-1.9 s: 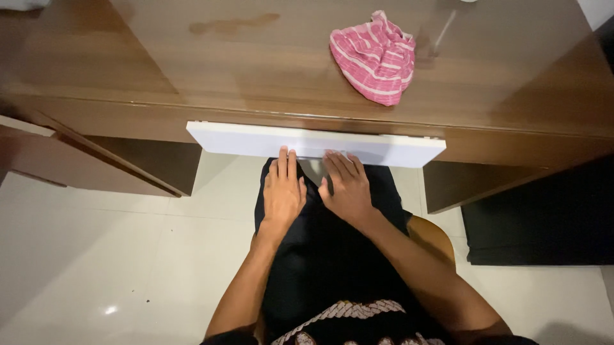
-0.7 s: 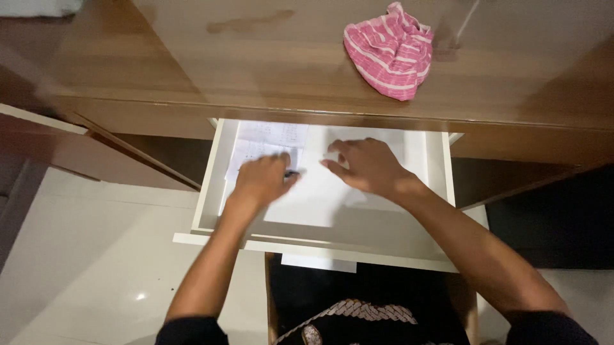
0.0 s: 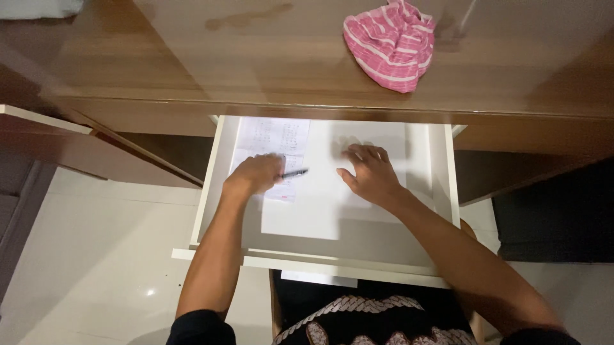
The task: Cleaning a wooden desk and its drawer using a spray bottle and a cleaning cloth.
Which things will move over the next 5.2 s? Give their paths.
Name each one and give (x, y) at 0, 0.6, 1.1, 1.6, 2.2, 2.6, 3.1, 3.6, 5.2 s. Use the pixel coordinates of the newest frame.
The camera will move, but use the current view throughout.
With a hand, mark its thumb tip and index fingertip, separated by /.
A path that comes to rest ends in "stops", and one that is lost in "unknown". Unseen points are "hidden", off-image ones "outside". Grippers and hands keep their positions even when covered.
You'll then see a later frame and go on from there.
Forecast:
black pen: (286, 175) (258, 135) (282, 131) outside outside (253, 2) stops
white sheet of paper with writing: (272, 153) (279, 151) (302, 162) outside outside (275, 2) stops
pink striped cloth: (391, 46) (391, 46) (391, 46) (391, 46) (391, 46) (391, 46) (431, 40) (423, 38) (366, 20)
left hand: (277, 182)/(274, 178) (270, 146)/(241, 137) (292, 150)/(278, 148) (227, 3)/(226, 19) (263, 11)/outside (317, 42)/(314, 7) (282, 29)/outside (382, 76)/(368, 38) (359, 203)/(364, 194)
right hand: (341, 173)/(345, 156) (339, 173)/(344, 158) (339, 174)/(345, 157) (321, 165)/(327, 138) (321, 185)/(324, 156) (365, 108)/(376, 81) (452, 78)/(466, 43) (439, 103)/(446, 64) unknown

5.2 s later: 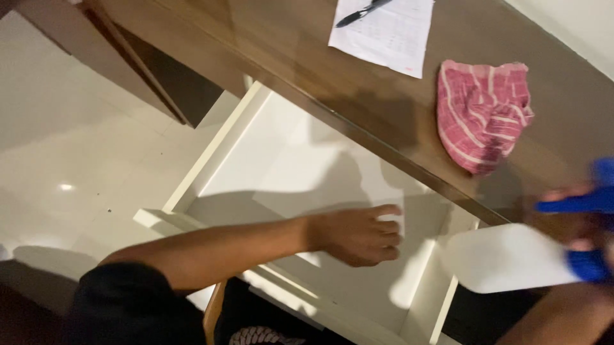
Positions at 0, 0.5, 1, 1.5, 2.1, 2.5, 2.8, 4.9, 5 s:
white spray bottle with blue nozzle: hidden (442, 243) (483, 270) (520, 284) (594, 341) (557, 313) (489, 285) outside outside
left hand: (380, 260)/(389, 253) (361, 300)/(355, 290) (366, 293)/(364, 281) (355, 260)/(384, 233) (347, 250)/(369, 228) (350, 158)/(351, 144) (333, 98)/(323, 92) (360, 159)/(349, 138) (362, 163)/(352, 141)

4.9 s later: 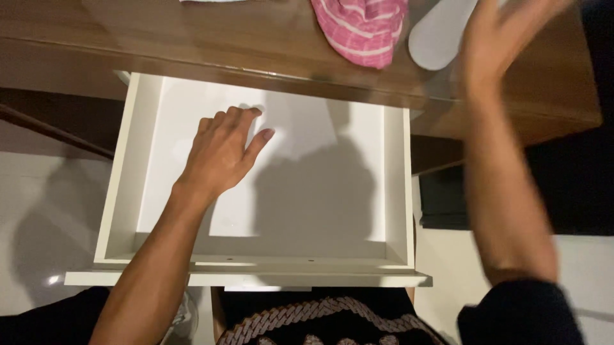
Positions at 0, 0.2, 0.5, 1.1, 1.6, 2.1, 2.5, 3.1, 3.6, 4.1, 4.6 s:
pink striped cloth: (361, 25) (361, 25) (360, 28) (335, 172) (342, 145) (237, 123) (331, 142) (236, 133) (282, 136) (245, 160) (264, 129)
left hand: (268, 131)/(254, 115) (274, 133)/(259, 116) (275, 129)/(261, 110) (323, 191)/(329, 153) (358, 190)/(369, 140) (282, 126)/(241, 94) (358, 173)/(352, 131) (281, 140)/(245, 108) (315, 176)/(313, 125) (283, 175)/(246, 139) (292, 145)/(266, 110)
right hand: (461, 2)/outside (394, 55)/(441, 8) (383, 70)/(383, 50) (342, 226)/(342, 201) (328, 243)/(343, 234) (323, 257)/(330, 243) (330, 266)/(327, 256) (341, 149)/(342, 144) (352, 143)/(359, 143) (351, 138)/(355, 141) (379, 126)/(374, 130)

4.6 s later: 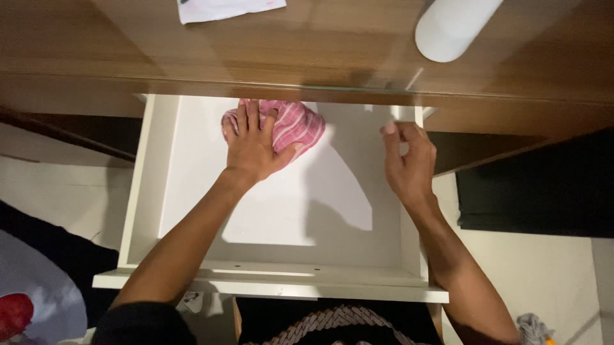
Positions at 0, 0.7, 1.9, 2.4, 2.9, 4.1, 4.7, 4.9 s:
pink striped cloth: (274, 129) (350, 159) (328, 172) (313, 153) (315, 163) (314, 141) (354, 146) (351, 146)
left hand: (302, 145)/(278, 110) (358, 199)/(367, 154) (317, 206)/(338, 166) (315, 191)/(327, 153) (314, 201)/(318, 152) (345, 169)/(323, 114) (369, 181)/(375, 131) (365, 191)/(375, 136)
right hand: (389, 126)/(385, 130) (408, 119)/(390, 125) (408, 127)/(388, 130) (357, 155)/(361, 135) (342, 161)/(356, 134) (367, 143)/(369, 125) (384, 173)/(379, 177) (383, 168)/(377, 175)

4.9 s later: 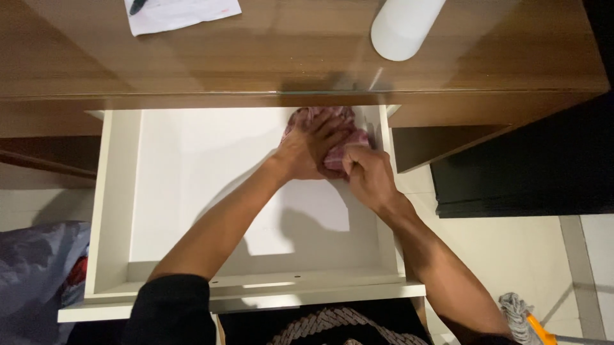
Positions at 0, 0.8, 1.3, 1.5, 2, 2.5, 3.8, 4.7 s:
pink striped cloth: (328, 140) (295, 175) (283, 152) (310, 197) (221, 225) (317, 178) (323, 167) (301, 140)
left hand: (345, 185)/(352, 129) (188, 129)/(183, 132) (200, 136)/(195, 116) (202, 136)/(195, 110) (214, 127)/(205, 101) (230, 129)/(221, 103) (337, 218)/(350, 185) (332, 168)/(325, 131)
right hand: (361, 161)/(355, 168) (292, 207)/(281, 148) (275, 181)/(271, 134) (302, 238)/(292, 179) (224, 262)/(196, 249) (305, 194)/(307, 157) (377, 146)/(391, 123) (373, 179)/(371, 157)

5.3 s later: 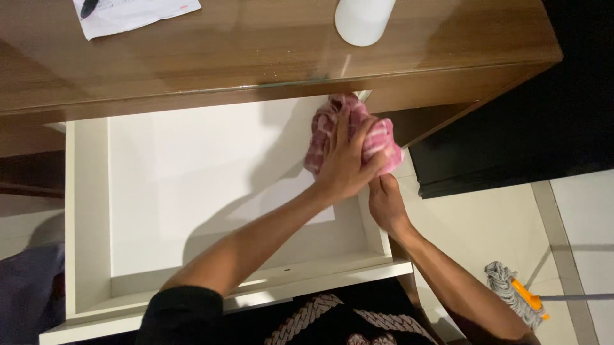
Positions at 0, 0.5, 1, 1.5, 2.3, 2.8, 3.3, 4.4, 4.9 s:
pink striped cloth: (351, 139) (343, 129) (335, 123) (345, 173) (336, 134) (347, 206) (341, 127) (348, 205) (338, 120)
left hand: (386, 157)/(375, 117) (374, 145)/(334, 100) (317, 114)/(318, 108) (343, 165)/(337, 164) (331, 150)/(335, 133) (344, 227)/(331, 221) (336, 138)/(331, 121) (342, 200)/(333, 196) (339, 131)/(336, 99)
right hand: (371, 173)/(359, 166) (360, 171)/(370, 154) (329, 137)/(360, 88) (353, 199)/(381, 155) (342, 144)/(363, 93) (356, 235)/(378, 170) (347, 127)/(367, 93) (352, 236)/(367, 179) (345, 130)/(369, 97)

